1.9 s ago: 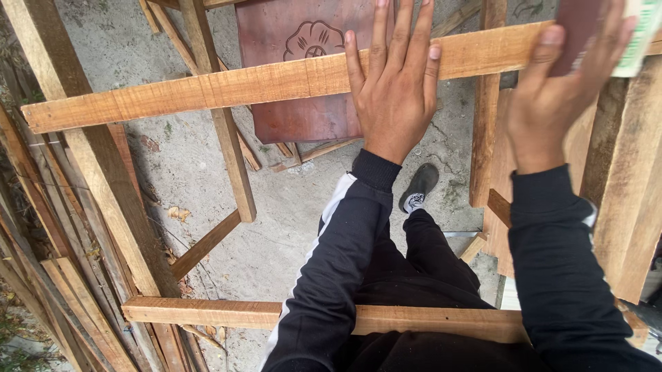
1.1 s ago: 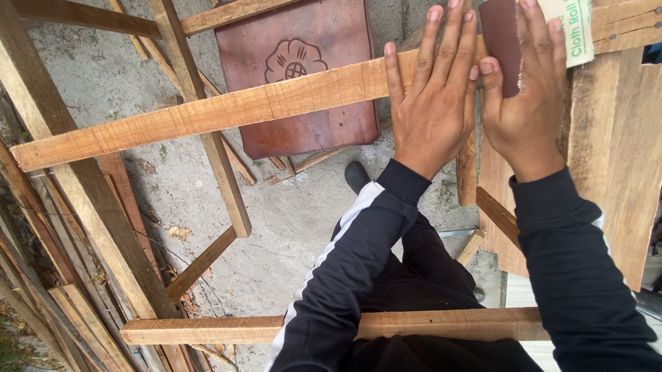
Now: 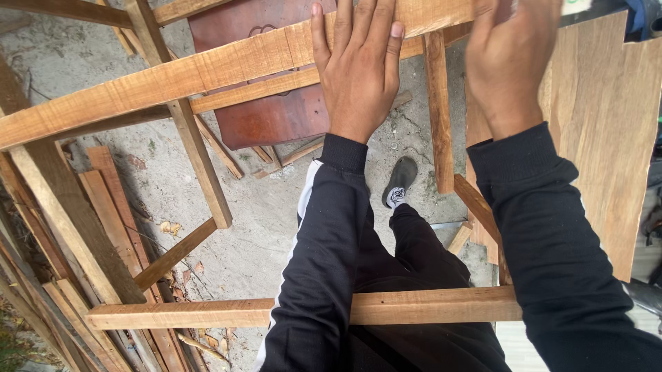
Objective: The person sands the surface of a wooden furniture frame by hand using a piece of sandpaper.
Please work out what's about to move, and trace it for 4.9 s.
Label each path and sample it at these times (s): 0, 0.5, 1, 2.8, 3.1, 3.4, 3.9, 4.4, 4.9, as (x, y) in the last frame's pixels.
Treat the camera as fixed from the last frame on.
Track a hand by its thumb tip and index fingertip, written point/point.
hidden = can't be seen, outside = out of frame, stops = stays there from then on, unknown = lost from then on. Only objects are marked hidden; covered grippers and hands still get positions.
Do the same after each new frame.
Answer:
folded maroon sandpaper with green-printed backing: outside outside outside (448, 20) (435, 22) (413, 27) (363, 39) (366, 11) (333, 9)
left hand: (398, 27)/outside (399, 22)/outside (401, 22)/outside (377, 34)/(372, 15) (338, 43)/(333, 20) (317, 44)/(310, 22) (308, 55)/(303, 28) (272, 50)/(254, 3) (270, 50)/(256, 6)

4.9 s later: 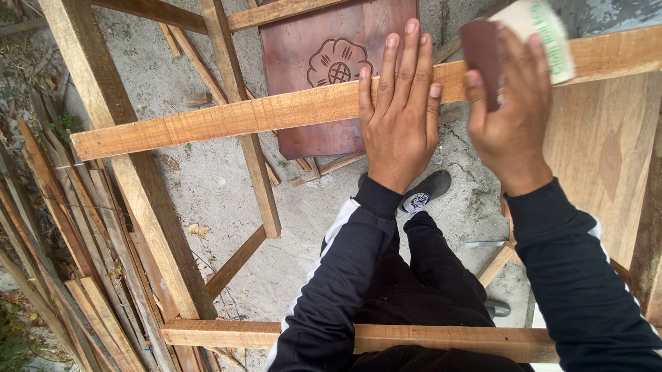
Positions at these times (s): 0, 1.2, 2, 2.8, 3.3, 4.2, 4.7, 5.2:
folded maroon sandpaper with green-printed backing: (515, 50) (470, 58) (482, 53) (438, 58) (410, 79) (411, 67) (370, 68) (326, 96)
left hand: (435, 86)/(426, 40) (397, 94)/(389, 50) (397, 89)/(387, 47) (369, 99)/(360, 57) (371, 101)/(358, 61) (329, 92)/(314, 54) (309, 94)/(296, 56) (298, 101)/(295, 73)
right hand: (476, 72)/(501, 34) (439, 78)/(457, 49) (448, 68)/(445, 62) (404, 88)/(410, 71) (385, 104)/(392, 63) (373, 83)/(397, 51) (333, 92)/(350, 64) (295, 107)/(311, 77)

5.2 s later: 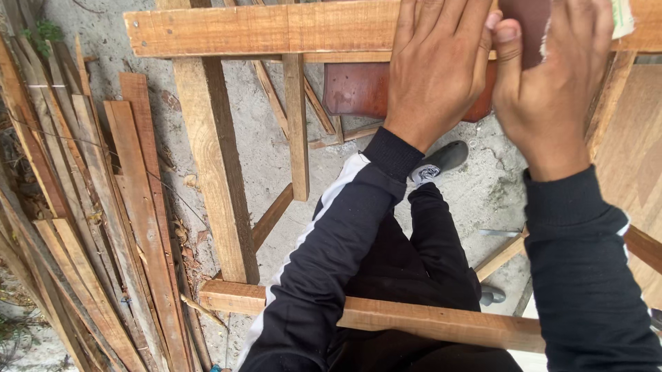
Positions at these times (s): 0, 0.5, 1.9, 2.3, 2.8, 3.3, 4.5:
folded maroon sandpaper with green-printed backing: (561, 23) (603, 2) (511, 4) (481, 24) (481, 48) (471, 47) (467, 20)
left hand: (490, 28)/outside (462, 40)/outside (421, 27)/outside (416, 30)/outside (374, 47)/(369, 1) (359, 61)/(357, 11) (357, 57)/(353, 5)
right hand: (506, 33)/outside (538, 10)/outside (456, 38)/(474, 3) (432, 49)/(440, 8) (422, 61)/(464, 9) (404, 70)/(443, 14) (413, 53)/outside

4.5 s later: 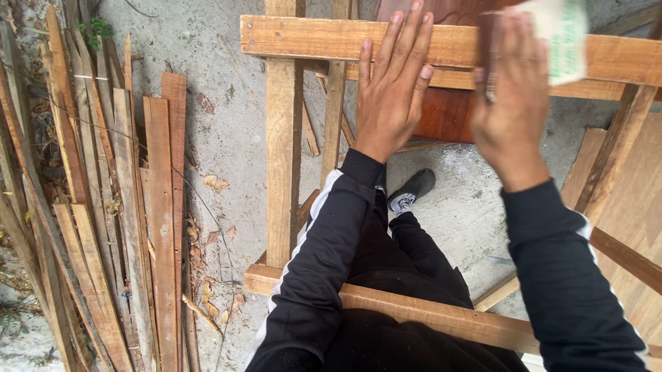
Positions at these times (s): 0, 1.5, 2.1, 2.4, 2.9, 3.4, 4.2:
folded maroon sandpaper with green-printed backing: (533, 43) (620, 71) (581, 78) (568, 83) (587, 79) (598, 49) (486, 47)
left hand: (428, 68)/(430, 24) (424, 66)/(427, 27) (507, 98)/(524, 58) (499, 98)/(519, 53) (458, 94)/(484, 38) (442, 85)/(431, 27) (373, 100)/(365, 36)
right hand: (478, 68)/(497, 20) (580, 76)/(622, 36) (529, 103)/(576, 67) (516, 108)/(574, 84) (537, 100)/(602, 86) (555, 55)/(577, 26) (445, 44)/(452, 55)

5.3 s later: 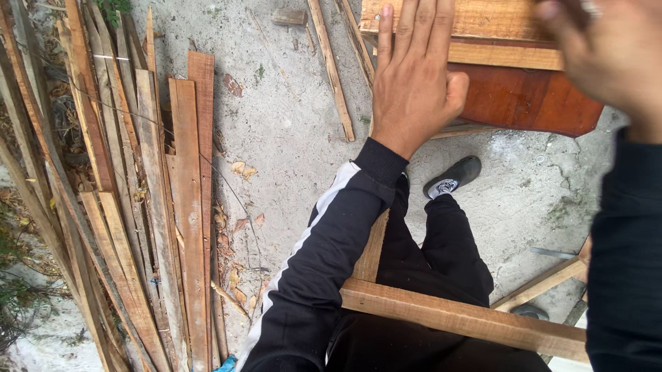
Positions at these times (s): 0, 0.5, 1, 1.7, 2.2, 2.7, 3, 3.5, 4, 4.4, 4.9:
folded maroon sandpaper with green-printed backing: (584, 8) outside outside (523, 34) (542, 54) (615, 54) outside outside outside (614, 39) (595, 25)
left hand: (445, 77)/outside (437, 78)/outside (413, 74)/outside (431, 91)/outside (458, 101)/(471, 22) (486, 96)/(507, 21) (530, 92)/(577, 13) (520, 93)/(571, 11) (502, 96)/outside (426, 87)/outside (425, 87)/(436, 2)
right hand: (533, 12)/(537, 12) (477, 16)/(488, 9) (476, 17)/outside (464, 55)/(495, 11) (485, 67)/(513, 31) (556, 68)/(601, 28) (591, 73)/(654, 31) (593, 73)/(651, 29) (610, 67)/outside (554, 63)/(576, 10) (526, 55)/outside

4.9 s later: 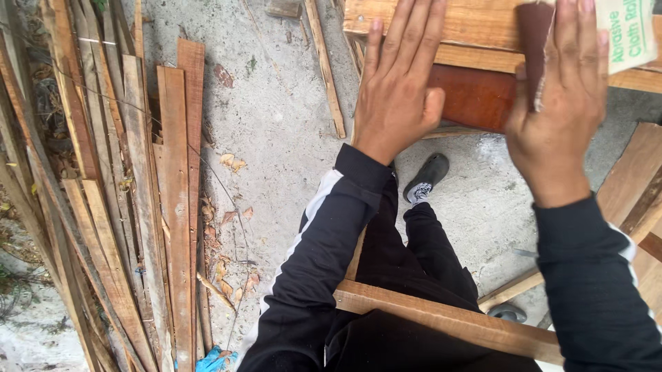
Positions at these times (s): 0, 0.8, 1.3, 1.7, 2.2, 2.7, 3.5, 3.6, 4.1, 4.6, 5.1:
folded maroon sandpaper with green-printed backing: (584, 39) (568, 23) (526, 28) (509, 44) (455, 52) (434, 55) (463, 33) (432, 25) (437, 29) (396, 27) (408, 40)
left hand: (416, 91)/(429, 6) (414, 92)/outside (423, 82)/outside (421, 75)/(408, 6) (389, 83)/(393, 20) (362, 84)/(372, 12) (350, 92)/outside (347, 90)/outside (336, 82)/outside (308, 61)/outside (292, 48)/outside
right hand: (516, 65)/(541, 7) (507, 52)/outside (470, 50)/outside (459, 54)/(480, 10) (427, 58)/(429, 44) (413, 67)/(408, 51) (426, 64)/outside (402, 72)/outside (397, 52)/outside (353, 35)/(383, 13) (361, 54)/(388, 16)

